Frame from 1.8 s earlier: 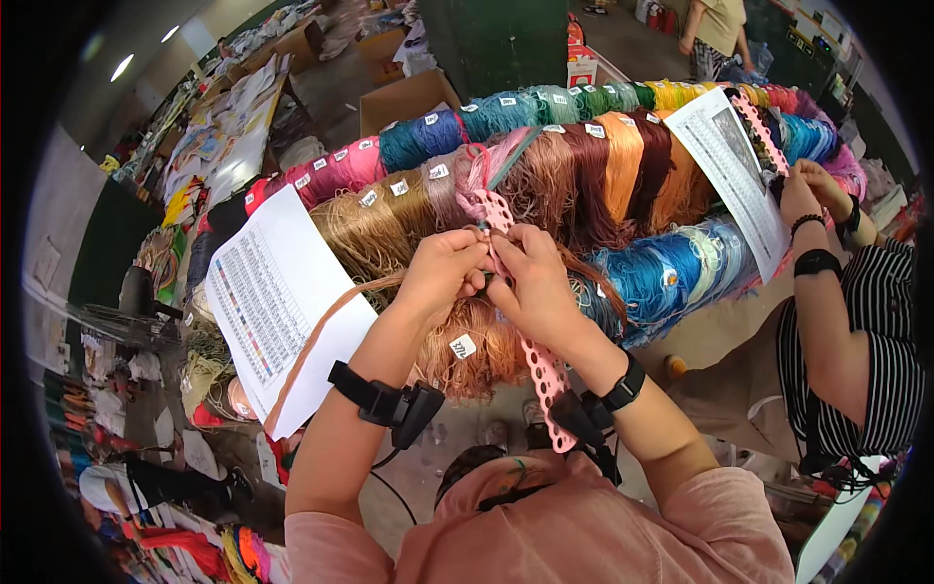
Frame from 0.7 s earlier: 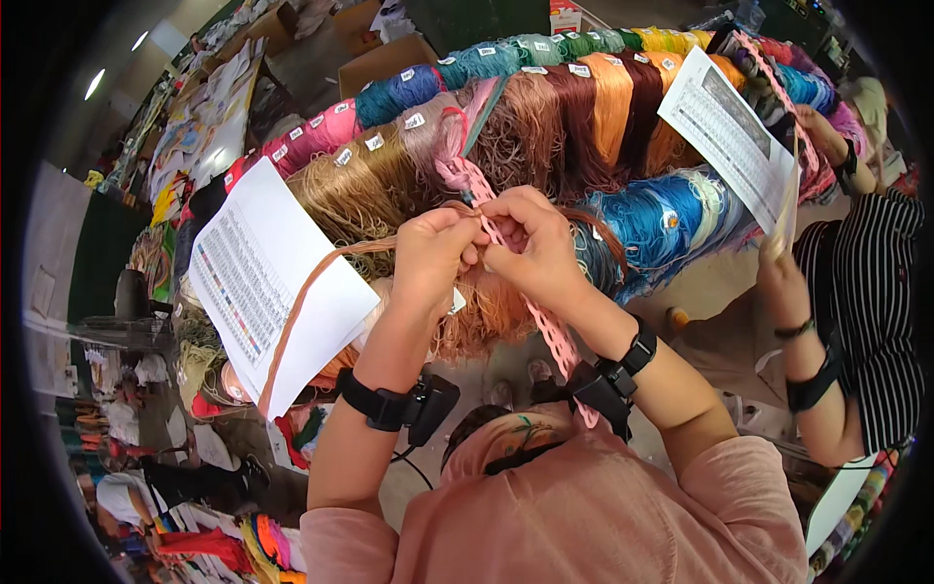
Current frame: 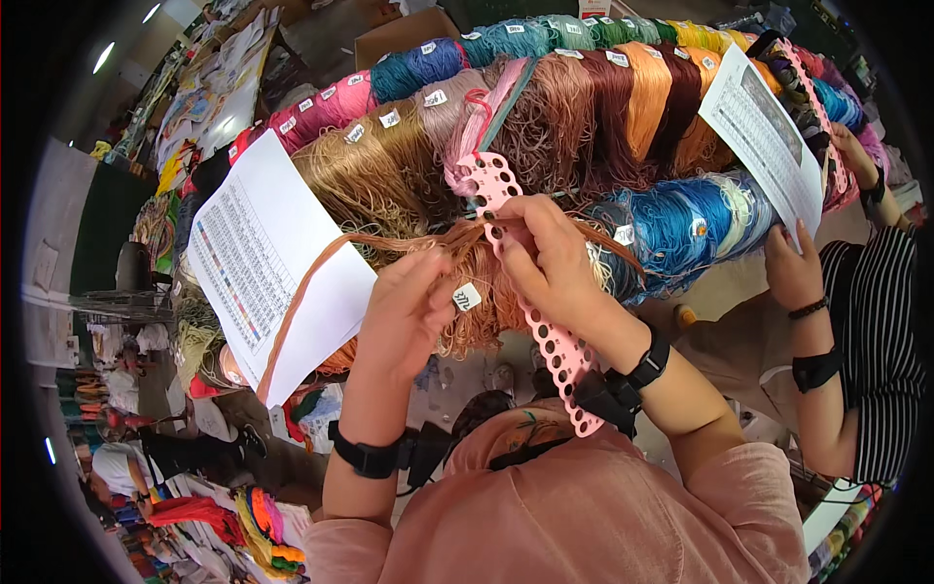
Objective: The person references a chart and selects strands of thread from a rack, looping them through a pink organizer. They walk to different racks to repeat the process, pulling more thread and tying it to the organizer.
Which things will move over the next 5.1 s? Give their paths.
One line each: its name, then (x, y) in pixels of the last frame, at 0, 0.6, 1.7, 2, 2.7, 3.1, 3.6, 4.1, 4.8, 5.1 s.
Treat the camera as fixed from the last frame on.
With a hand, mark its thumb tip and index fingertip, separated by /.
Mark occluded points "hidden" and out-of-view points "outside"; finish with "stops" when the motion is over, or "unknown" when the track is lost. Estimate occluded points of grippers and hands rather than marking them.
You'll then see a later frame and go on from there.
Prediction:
pink perforated thread organizer: (534, 307) (535, 286) (577, 267) (573, 270) (571, 266) (586, 277) (558, 273) (477, 299) (417, 321) (305, 311)
printed paper color chart: (274, 267) (274, 267) (274, 267) (274, 267) (274, 267) (274, 267) (277, 273) (266, 279) (216, 310) (211, 313)
brown thread bundle: (372, 241) (360, 238) (406, 217) (407, 223) (411, 223) (420, 226) (381, 237) (353, 251) (352, 310) (323, 331)
left hand: (432, 251)/(451, 247) (514, 266)/(529, 236) outside outside outside (223, 360)/(214, 327) (225, 288)/(242, 276) (224, 304)/(226, 282) (197, 350)/(195, 330) (187, 344)/(185, 326)
right hand: (512, 250)/(508, 216) (536, 235)/(536, 208) (538, 235)/(531, 206) (533, 241)/(526, 212) (536, 242)/(532, 201) (553, 242)/(557, 190) (511, 274)/(515, 207) (430, 322)/(425, 236) (370, 310)/(362, 244) (258, 288)/(251, 230)

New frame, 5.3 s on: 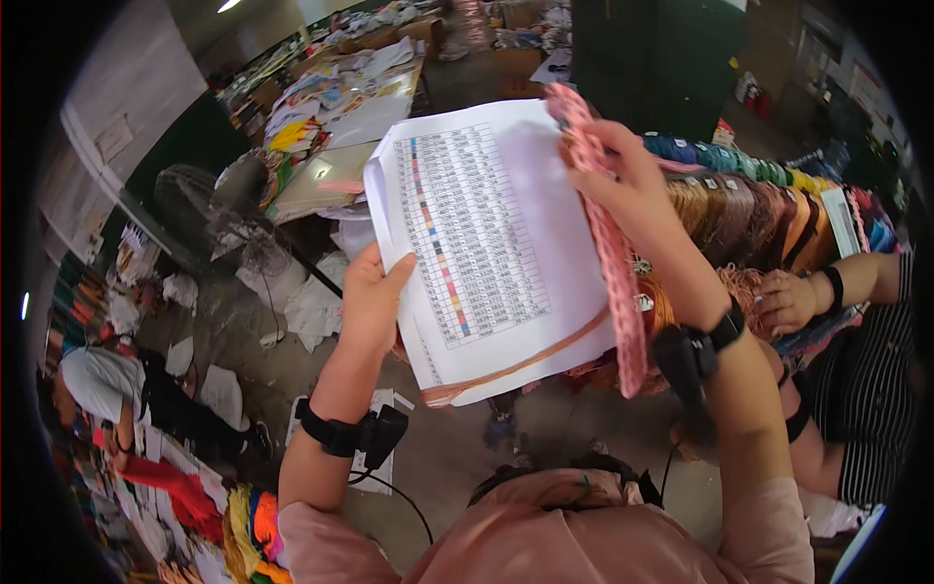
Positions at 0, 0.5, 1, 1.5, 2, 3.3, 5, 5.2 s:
pink perforated thread organizer: (609, 241) (589, 213) (777, 115) (703, 208) (699, 217) (755, 263) stops
printed paper color chart: (489, 251) (479, 244) (471, 239) (451, 229) (449, 227) (492, 232) stops
brown thread bundle: (576, 336) (553, 252) (563, 171) (530, 191) (528, 184) (575, 201) stops
pale peach thread bundle: hidden hidden hidden hidden hidden hidden (679, 363) (641, 389)
right hand: (577, 178)/(586, 134) (549, 140)/(560, 108) (731, 73)/(734, 66) (666, 176)/(664, 166) (668, 188)/(668, 167) (678, 339)/(675, 337) (696, 382)/(692, 387) (683, 395)/(678, 400)

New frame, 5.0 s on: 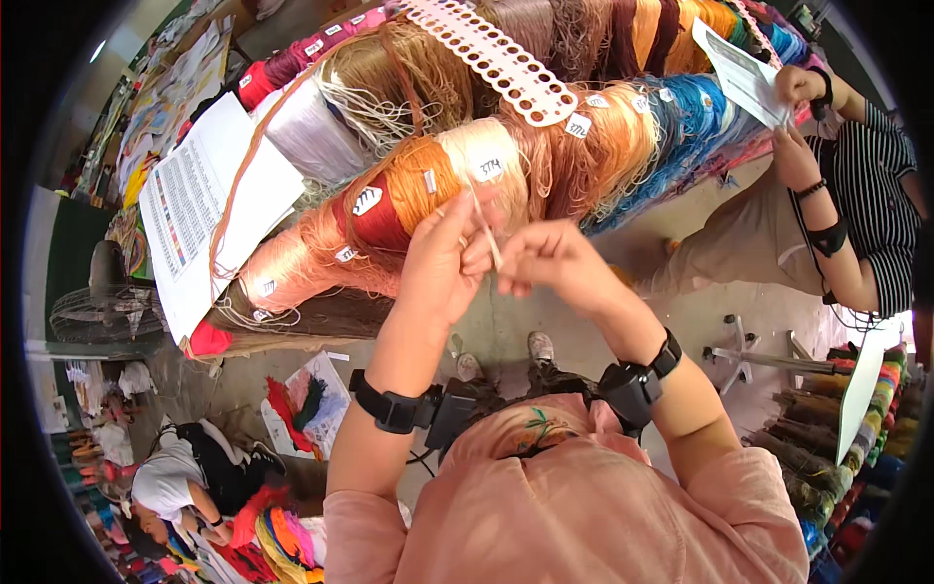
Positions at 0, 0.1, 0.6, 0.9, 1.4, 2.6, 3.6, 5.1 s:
pale peach thread bundle: (486, 234) (461, 277) (404, 476) (433, 288) (468, 238) (473, 219) (473, 220) (453, 216)
left hand: (462, 207)/(482, 209) (445, 274)/(457, 279) (381, 475)/(387, 481) (433, 295)/(449, 297) (467, 245)/(486, 257) (462, 213)/(481, 214) (468, 199)/(486, 205) (465, 217)/(475, 204)
right hand: (517, 251)/(513, 259) (516, 270)/(511, 278) (491, 207)/(487, 203) (512, 207)/(506, 210) (507, 254)/(501, 260) (513, 212)/(507, 217) (509, 225)/(500, 236) (486, 221)/(481, 223)

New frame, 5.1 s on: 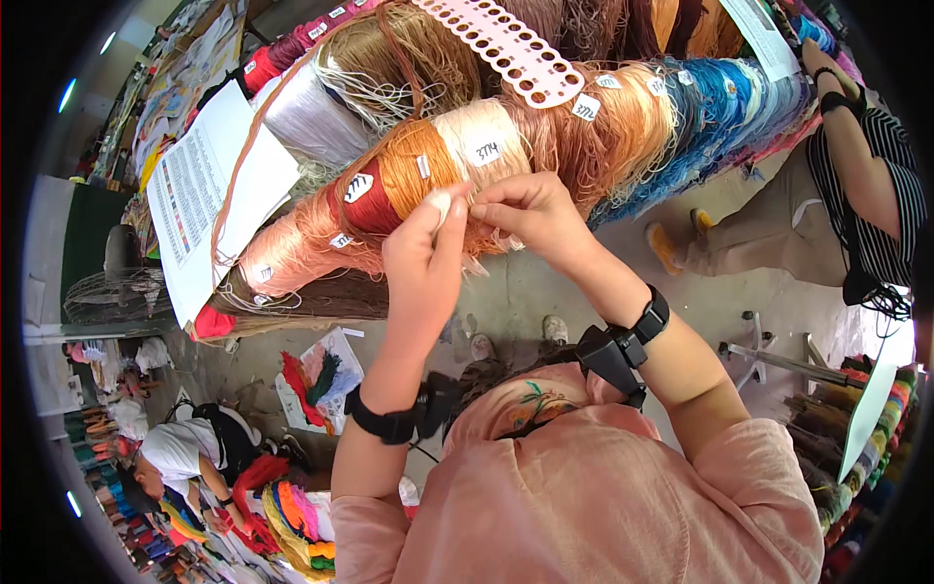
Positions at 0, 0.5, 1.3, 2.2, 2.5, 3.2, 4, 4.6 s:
pale peach thread bundle: (445, 204) (443, 207) (426, 226) (427, 401) (424, 468) (443, 308) (434, 255) (432, 224)
left hand: (455, 207)/(468, 192) (444, 226)/(449, 188) (437, 222)/(463, 219) (410, 480)/(409, 482) (389, 456)/(395, 456) (449, 315)/(471, 322) (443, 251)/(470, 247) (440, 211)/(467, 202)
right hand: (481, 209)/(476, 211) (471, 191)/(471, 200) (482, 188)/(483, 188) (497, 228)/(493, 223) (480, 181)/(477, 177) (490, 184)/(489, 185) (479, 190)/(480, 190) (498, 204)/(491, 214)

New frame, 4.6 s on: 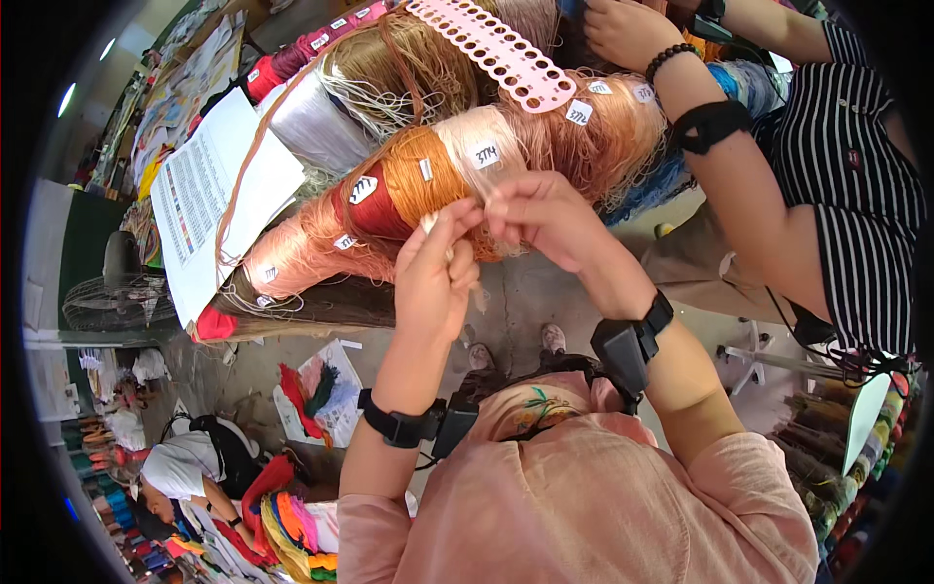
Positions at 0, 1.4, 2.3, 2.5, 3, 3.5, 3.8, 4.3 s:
pale peach thread bundle: (433, 225) (426, 292) (445, 417) (411, 498) (333, 496) (259, 431) (288, 428) (566, 291)
left hand: (441, 212)/(466, 204) (414, 297)/(433, 300) (420, 513)/(415, 508) (406, 544)/(404, 548) (333, 496)/(351, 494) (291, 452)/(306, 446) (313, 416)/(324, 411) (422, 374)/(429, 367)
right hand: (497, 204)/(490, 215) (497, 189)/(494, 189) (549, 303)/(542, 297) (537, 321)/(531, 319) (351, 506)/(335, 499) (226, 492)/(258, 497) outside unknown

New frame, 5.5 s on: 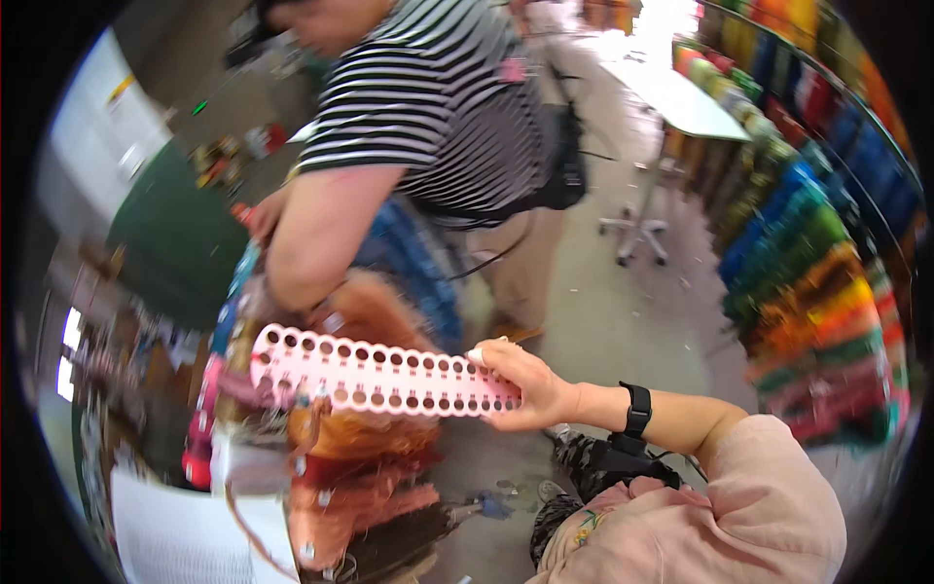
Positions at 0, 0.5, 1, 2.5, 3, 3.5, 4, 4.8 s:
pink perforated thread organizer: (387, 377) (754, 242) (812, 205) (703, 124) stops
printed paper color chart: (201, 537) (464, 370) (725, 189) (691, 91) stops
brown thread bundle: (241, 514) (684, 306) (791, 202) (644, 93) (656, 106) stops
pale peach thread bundle: (479, 353) (773, 308) (821, 257) (718, 143) (729, 133) (723, 131) stops
left hand: outside (400, 555)/(390, 544) (697, 186)/(693, 186) (679, 97)/(676, 101) (697, 122)/(699, 127) (690, 116)/(693, 120) stops
right hand: (493, 412)/(476, 356) (757, 348)/(769, 303) (811, 273)/(817, 256) (706, 140)/(714, 149) (701, 118)/(701, 120) stops

